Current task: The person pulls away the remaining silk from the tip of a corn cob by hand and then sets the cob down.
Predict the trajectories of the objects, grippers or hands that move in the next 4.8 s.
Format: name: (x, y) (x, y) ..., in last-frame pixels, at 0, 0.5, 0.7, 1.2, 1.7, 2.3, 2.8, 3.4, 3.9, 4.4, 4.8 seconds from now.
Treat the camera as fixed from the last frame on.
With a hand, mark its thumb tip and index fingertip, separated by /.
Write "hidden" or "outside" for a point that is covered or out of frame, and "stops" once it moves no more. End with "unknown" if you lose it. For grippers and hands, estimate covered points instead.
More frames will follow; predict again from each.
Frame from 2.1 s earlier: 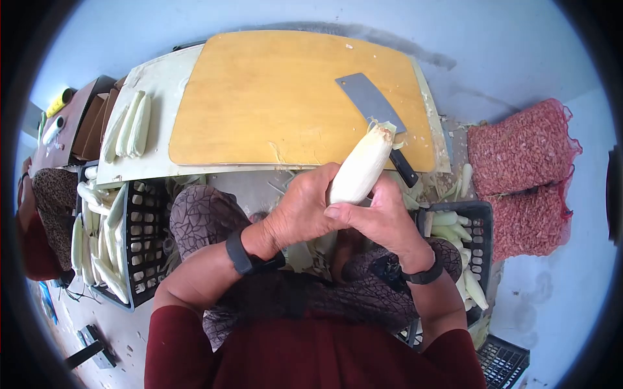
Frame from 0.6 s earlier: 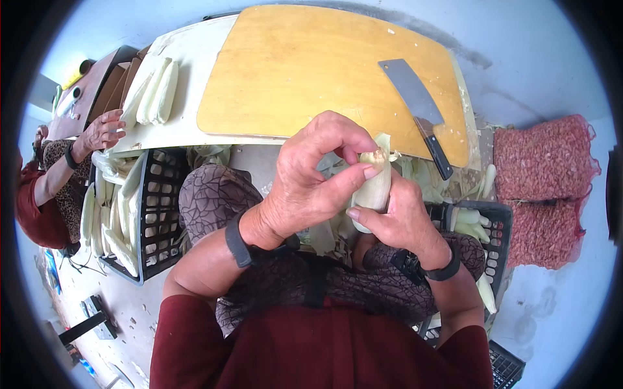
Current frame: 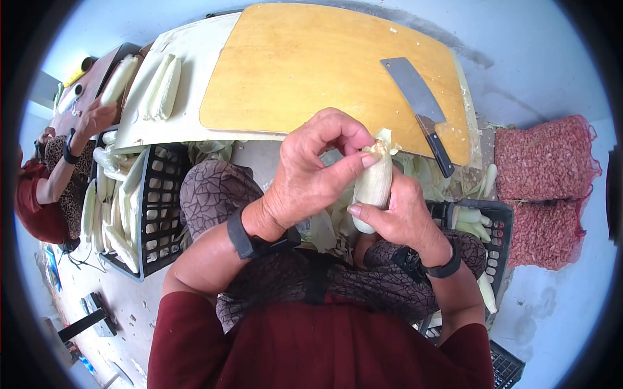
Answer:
left hand: (365, 161)/(365, 146) (365, 160)/(357, 154) (365, 156)/(355, 152) (363, 166)/(363, 159) (363, 174)/(366, 165) (368, 171)/(364, 150) (362, 169)/(364, 150) (364, 166)/(363, 161) (364, 168)/(371, 164) (370, 161)/(364, 142) (365, 156)/(366, 148)
right hand: (351, 209)/(367, 175) (352, 213)/(364, 181) (350, 216)/(359, 181) (352, 220)/(355, 182) (352, 218)/(356, 186) (353, 218)/(359, 185) (353, 215)/(360, 184) (352, 215)/(358, 182) (352, 217)/(358, 184) (350, 213)/(363, 183) (349, 212)/(363, 180)

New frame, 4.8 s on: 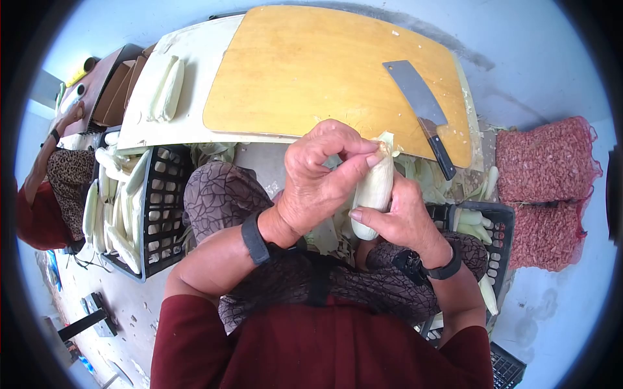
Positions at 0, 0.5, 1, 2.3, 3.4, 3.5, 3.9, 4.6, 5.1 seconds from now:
pale husked corn cob: (375, 189) (372, 189) (369, 197) (369, 203) (371, 199) (369, 202) (378, 193) stops
left hand: (368, 158)/(370, 151) (367, 149)/(360, 142) (363, 148)/(352, 145) (359, 139)/(357, 146) (326, 104)/(334, 116) (310, 93)/(323, 105) (282, 83)/(290, 117) (352, 164)/(362, 146) (358, 173)/(361, 151)
right hand: (352, 214)/(366, 183) (354, 216)/(362, 182) (354, 226)/(361, 196) (357, 235)/(360, 208) (365, 233)/(360, 205) (360, 235)/(359, 204) (367, 225)/(366, 193) (369, 217)/(372, 184) (369, 218)/(373, 186)

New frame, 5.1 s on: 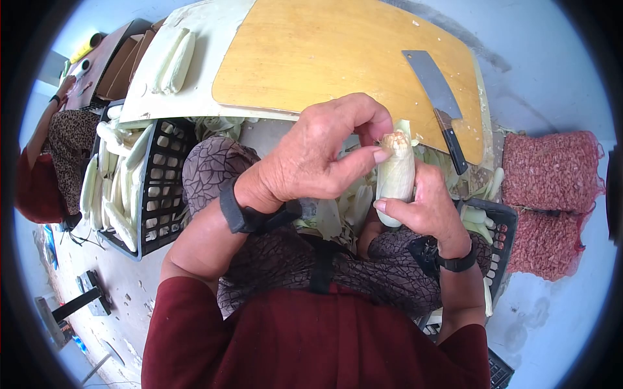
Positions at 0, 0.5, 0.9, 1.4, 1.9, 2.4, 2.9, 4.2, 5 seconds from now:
pale husked corn cob: (395, 178) (396, 178) (394, 179) (392, 183) (389, 185) (387, 188) (386, 189) (391, 186) (381, 191)
left hand: (378, 156)/(383, 133) (383, 157)/(382, 134) (375, 157)/(373, 139) (374, 160)/(378, 155) (368, 153)/(372, 149) (370, 146)/(374, 144) (372, 140)/(370, 141) (381, 151)/(384, 148) (366, 114)/(365, 119)
right hand: (381, 205)/(387, 173) (380, 202)/(387, 171) (379, 205)/(386, 176) (379, 210)/(384, 177) (377, 214)/(379, 178) (376, 218)/(377, 182) (376, 219)/(375, 181) (381, 215)/(379, 183) (374, 222)/(374, 192)

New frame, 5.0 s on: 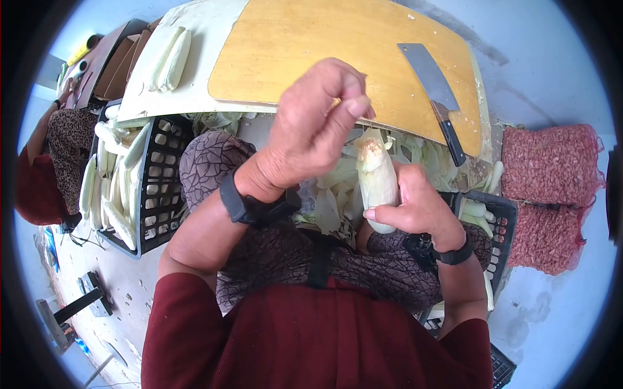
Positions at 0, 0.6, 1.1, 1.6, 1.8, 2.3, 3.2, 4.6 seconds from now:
pale husked corn cob: (378, 183) (388, 161) (397, 149) (378, 166) (367, 172) (374, 165) (380, 159) (381, 163)
left hand: (360, 104)/(359, 109) (382, 123)/(382, 117) (399, 198)/(403, 139) (375, 213)/(380, 167) (367, 212)/(369, 169) (372, 201)/(375, 153) (373, 191)/(370, 148) (374, 197)/(373, 154)
right hand: (371, 214)/(371, 185) (370, 184)/(375, 160) (391, 154)/(381, 147) (450, 144)/(440, 129) (418, 154)/(416, 142) (415, 155)/(413, 151) (422, 150)/(416, 151) (418, 147)/(419, 134)

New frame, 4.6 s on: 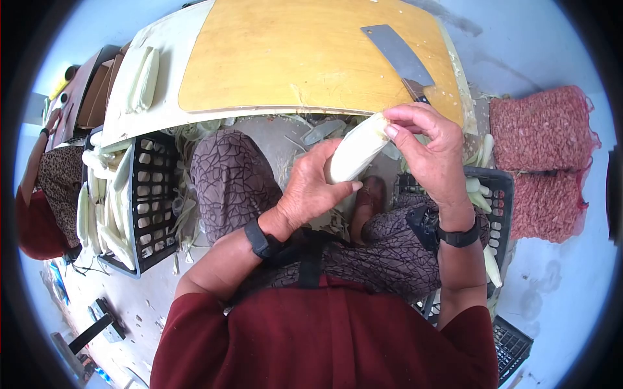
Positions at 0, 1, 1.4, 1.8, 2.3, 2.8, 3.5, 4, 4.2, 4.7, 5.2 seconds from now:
pale husked corn cob: (357, 150) (359, 152) (361, 154) (363, 155) (366, 155) (362, 148) (349, 138) (335, 137) (339, 135) (340, 132) (337, 124)
right hand: (390, 127)/(389, 113) (393, 127)/(393, 124) (390, 128)/(395, 122) (395, 126)/(398, 126) (404, 119)/(402, 126) (420, 107)/(416, 117) (376, 119)/(368, 89) (349, 101)/(344, 88) (345, 94)/(350, 90) (347, 71)/(351, 74) (359, 39)/(356, 49)

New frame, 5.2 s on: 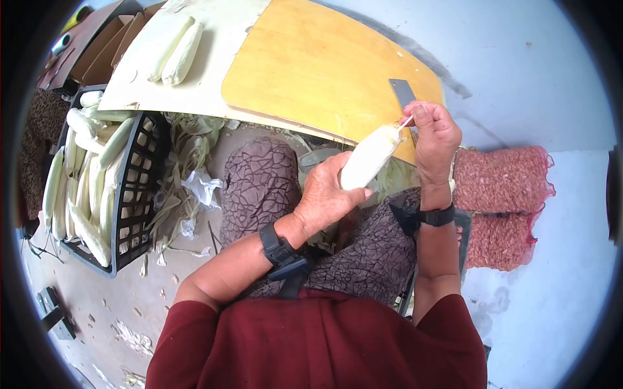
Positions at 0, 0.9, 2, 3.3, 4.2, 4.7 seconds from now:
pale husked corn cob: (369, 159) (375, 163) (375, 173) (374, 153) (374, 153) (369, 154)
left hand: (365, 193)/(360, 160) (372, 196)/(368, 157) (370, 202)/(367, 171) (364, 179)/(362, 144) (366, 180)/(364, 146) (357, 177)/(358, 146)
right hand: (417, 105)/(410, 111) (425, 164)/(430, 140) (413, 156)/(416, 156) (412, 149)/(404, 141) (408, 145)/(401, 143) (402, 145)/(393, 145)

